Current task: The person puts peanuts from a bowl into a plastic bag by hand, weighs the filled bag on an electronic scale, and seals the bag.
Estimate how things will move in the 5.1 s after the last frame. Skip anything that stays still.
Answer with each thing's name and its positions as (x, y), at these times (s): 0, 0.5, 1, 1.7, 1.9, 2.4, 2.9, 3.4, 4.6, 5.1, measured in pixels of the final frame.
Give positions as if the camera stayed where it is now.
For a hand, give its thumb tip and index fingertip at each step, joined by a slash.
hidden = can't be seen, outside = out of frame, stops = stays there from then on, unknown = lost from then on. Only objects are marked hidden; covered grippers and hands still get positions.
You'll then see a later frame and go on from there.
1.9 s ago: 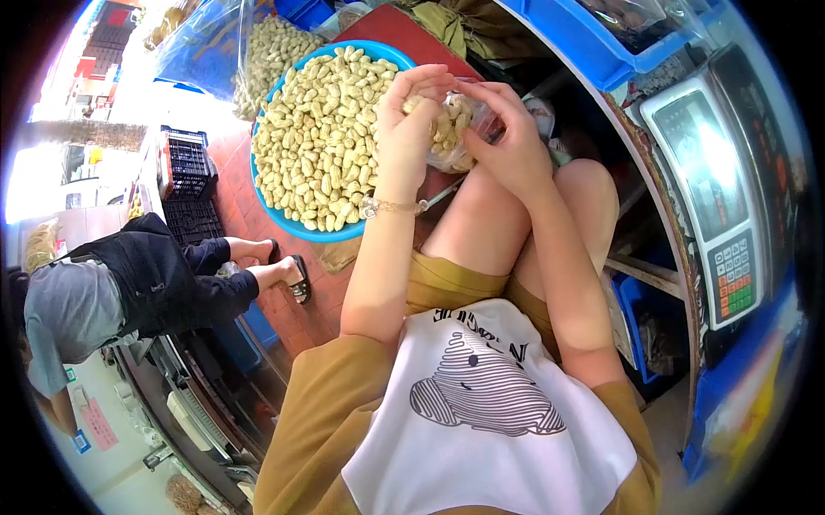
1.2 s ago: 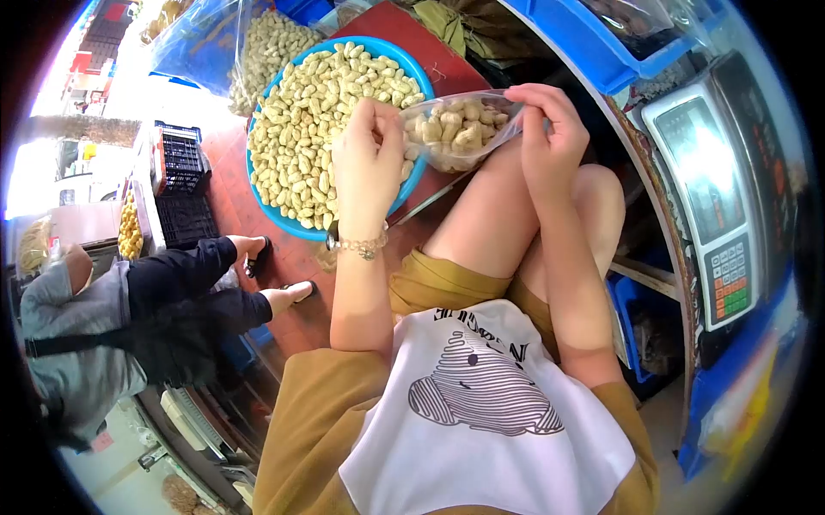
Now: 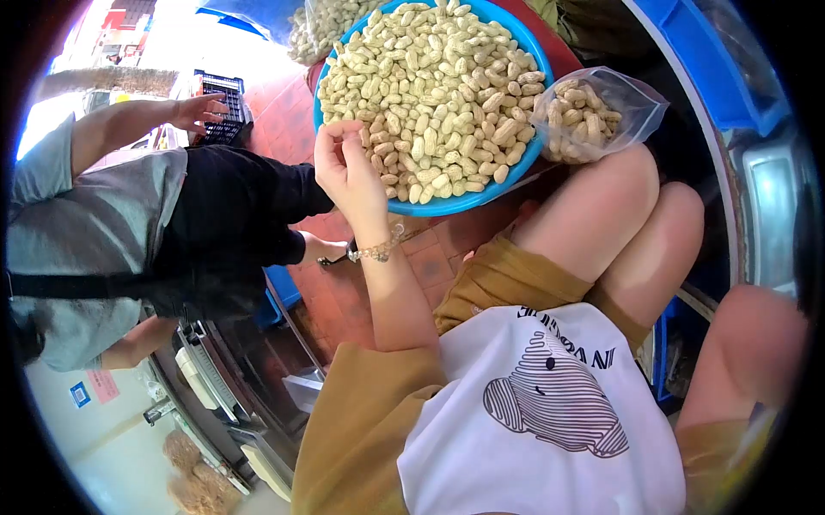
left hand: (351, 131)/(360, 127) (365, 140)/(347, 126) (422, 112)/(377, 101) (399, 94)/(377, 81) (401, 92)/(387, 74) (388, 85)/(398, 59) (367, 103)/(368, 74) (365, 103)/(368, 71) (426, 82)/(413, 67) (397, 94)/(396, 76)

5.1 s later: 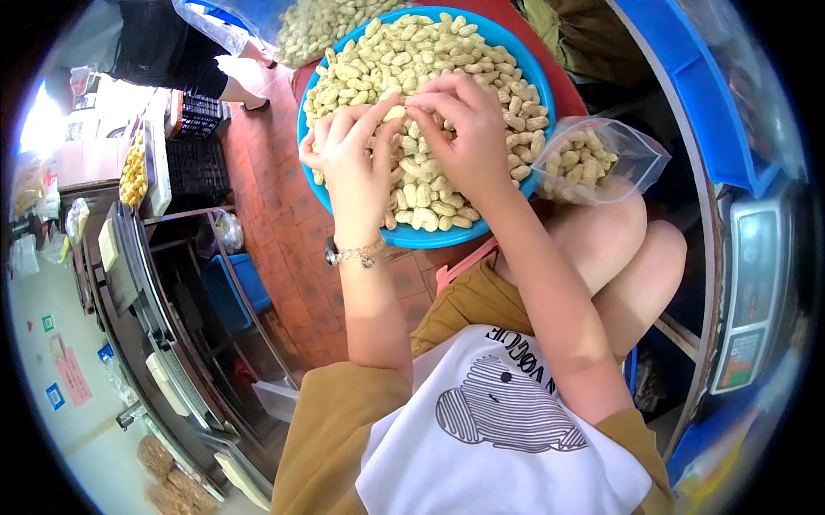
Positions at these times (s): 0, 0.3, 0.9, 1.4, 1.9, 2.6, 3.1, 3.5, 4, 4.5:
handful of peanuts: hidden hidden hidden hidden hidden (412, 117) (411, 120) (413, 125) (425, 131) (430, 134)
single peanut in shell: (394, 113) (404, 121) (391, 116) (405, 145) hidden hidden hidden hidden hidden hidden
left hand: (396, 125)/(397, 105) (399, 129)/(402, 110) (390, 122)/(385, 96) (408, 157)/(390, 123) (403, 130)/(371, 111) (372, 108)/(382, 81) (357, 119)/(358, 76) (368, 116)/(381, 72) (370, 118)/(385, 65) (384, 114)/(405, 65)
right hand: (414, 114)/(420, 106) (417, 121)/(426, 119) (513, 67)/(516, 61) (530, 54)/(523, 38) (426, 124)/(448, 90) (434, 86)/(420, 68) (450, 76)/(421, 52) (441, 84)/(411, 62) (488, 81)/(434, 55) (463, 87)/(428, 61)

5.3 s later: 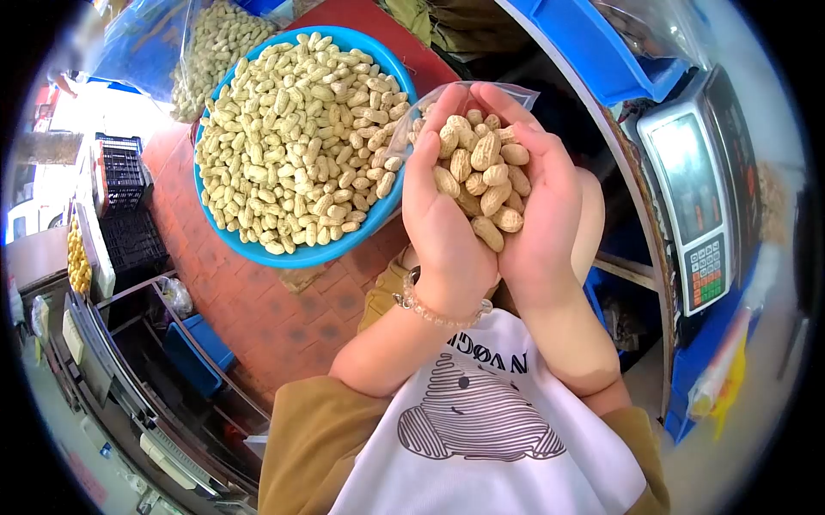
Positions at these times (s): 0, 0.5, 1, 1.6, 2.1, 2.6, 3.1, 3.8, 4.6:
handful of peanuts: (482, 175) (478, 185) (464, 157) hidden hidden hidden hidden hidden hidden
left hand: (427, 132)/(456, 87) (433, 146)/(443, 112) (421, 138)/(438, 110) (401, 134)/(419, 113) (355, 183)/(376, 109) (248, 170)/(224, 163) (239, 167)/(234, 145) (255, 151)/(272, 122) (238, 179)/(242, 150)
right hand: (525, 126)/(484, 95) (516, 139)/(483, 110) (514, 122)/(481, 102) (531, 119)/(492, 98) (489, 137)/(444, 85) (303, 138)/(311, 96) (259, 147)/(254, 120) (281, 138)/(284, 121) (290, 122)/(266, 117)

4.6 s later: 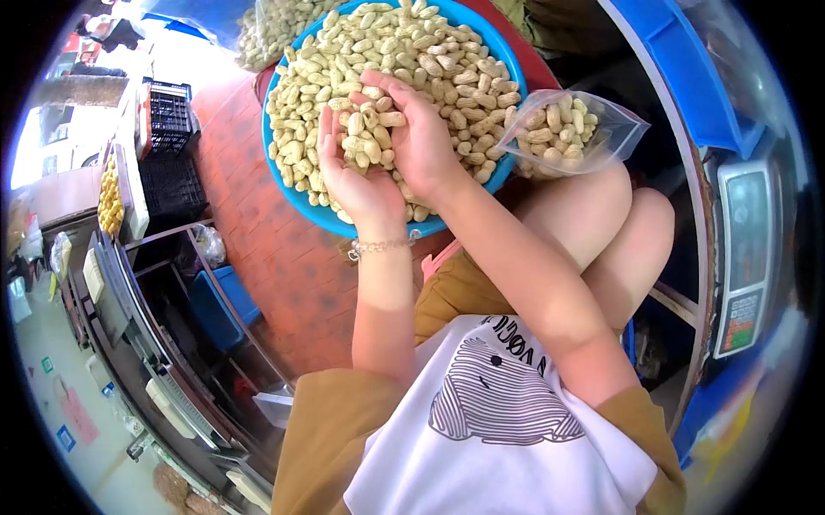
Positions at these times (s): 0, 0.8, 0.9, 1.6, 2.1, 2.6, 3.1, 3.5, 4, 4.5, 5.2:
handful of peanuts: (367, 129) (338, 119) (336, 117) (367, 109) (369, 113) (379, 115) (600, 185) (589, 170) (588, 161) (583, 151) hidden
left hand: (325, 137)/(330, 106) (287, 127)/(293, 82) (284, 128)/(290, 82) (321, 111)/(329, 81) (318, 116)/(319, 90) (319, 117)/(316, 84) (543, 142)/(576, 111) (549, 138)/(562, 107) (555, 137)/(574, 115) (542, 133)/(565, 109) (558, 179)/(546, 126)
right hand: (397, 86)/(366, 76) (356, 103)/(339, 58) (358, 106)/(340, 57) (382, 83)/(370, 46) (408, 76)/(395, 50) (435, 72)/(407, 37) (661, 179)/(656, 134) (628, 154)/(618, 119) (624, 133)/(602, 106) (639, 158)/(621, 114) (603, 205)/(604, 171)

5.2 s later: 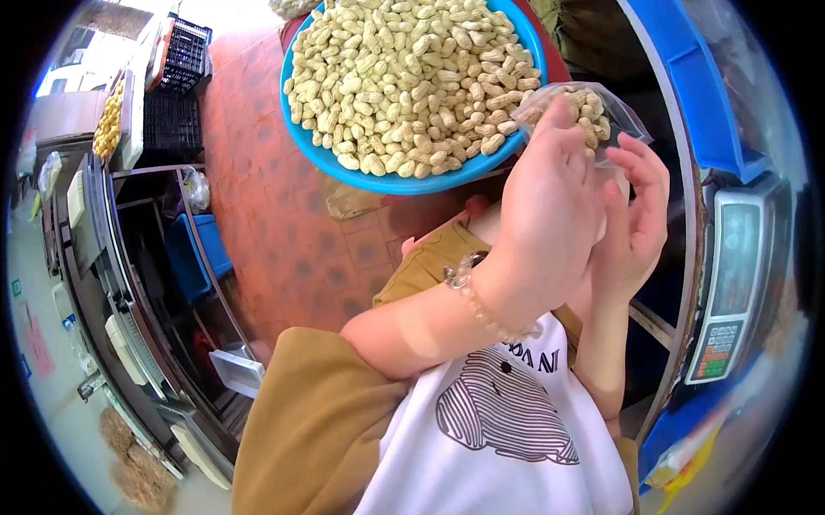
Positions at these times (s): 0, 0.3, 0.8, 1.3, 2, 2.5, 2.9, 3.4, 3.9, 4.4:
single peanut in shell: hidden hidden hidden (368, 87) (393, 106) (391, 122) (387, 120) (359, 116) (331, 112) (368, 104)
left hand: (577, 130)/(567, 98) (448, 117)/(417, 86) (387, 99)/(397, 107) (343, 87)/(369, 87) (394, 119)/(384, 107) (385, 124)/(378, 116) (379, 125)/(372, 116) (372, 112)/(350, 108) (344, 119)/(327, 114) (367, 115)/(350, 101)
right hand: (611, 180)/(614, 150) (549, 185)/(535, 168) (446, 117)/(442, 94) (454, 109)/(453, 93) (448, 120)/(446, 110) (437, 120)/(446, 106) (439, 116)/(445, 89) (449, 118)/(452, 106) (463, 127)/(473, 122) (462, 127)/(473, 114)

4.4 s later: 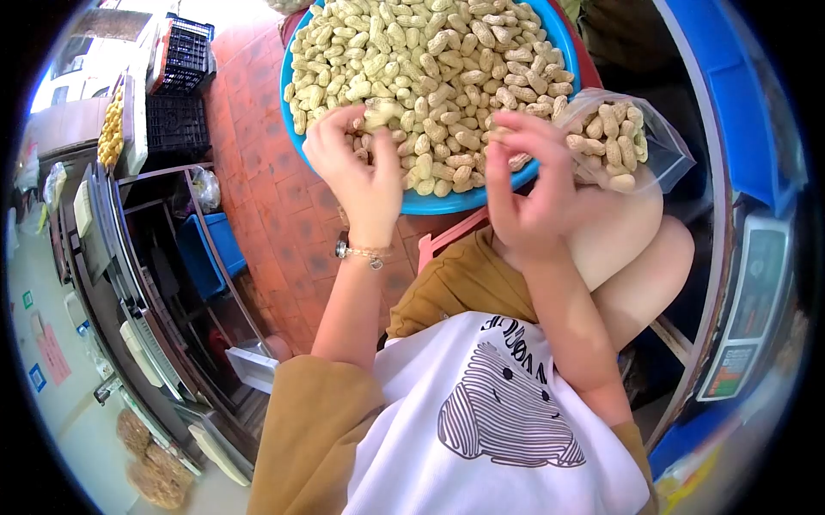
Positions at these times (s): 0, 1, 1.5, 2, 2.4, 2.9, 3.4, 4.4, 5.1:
single peanut in shell: hidden hidden hidden hidden (320, 117) (371, 118) (475, 141) hidden hidden
left hand: (379, 127)/(358, 113) (355, 106)/(342, 97) (302, 80)/(303, 81) (312, 72)/(311, 73) (335, 114)/(323, 107) (361, 123)/(367, 117) (463, 149)/(475, 142) (305, 97)/(307, 96) (270, 133)/(264, 125)
right hand: (490, 148)/(506, 136) (475, 142)/(469, 125) (470, 143)/(466, 131) (467, 142)/(464, 133) (467, 144)/(464, 134) (450, 168)/(459, 126) (458, 177)/(487, 134) (458, 152)/(452, 145) (676, 180)/(679, 170)

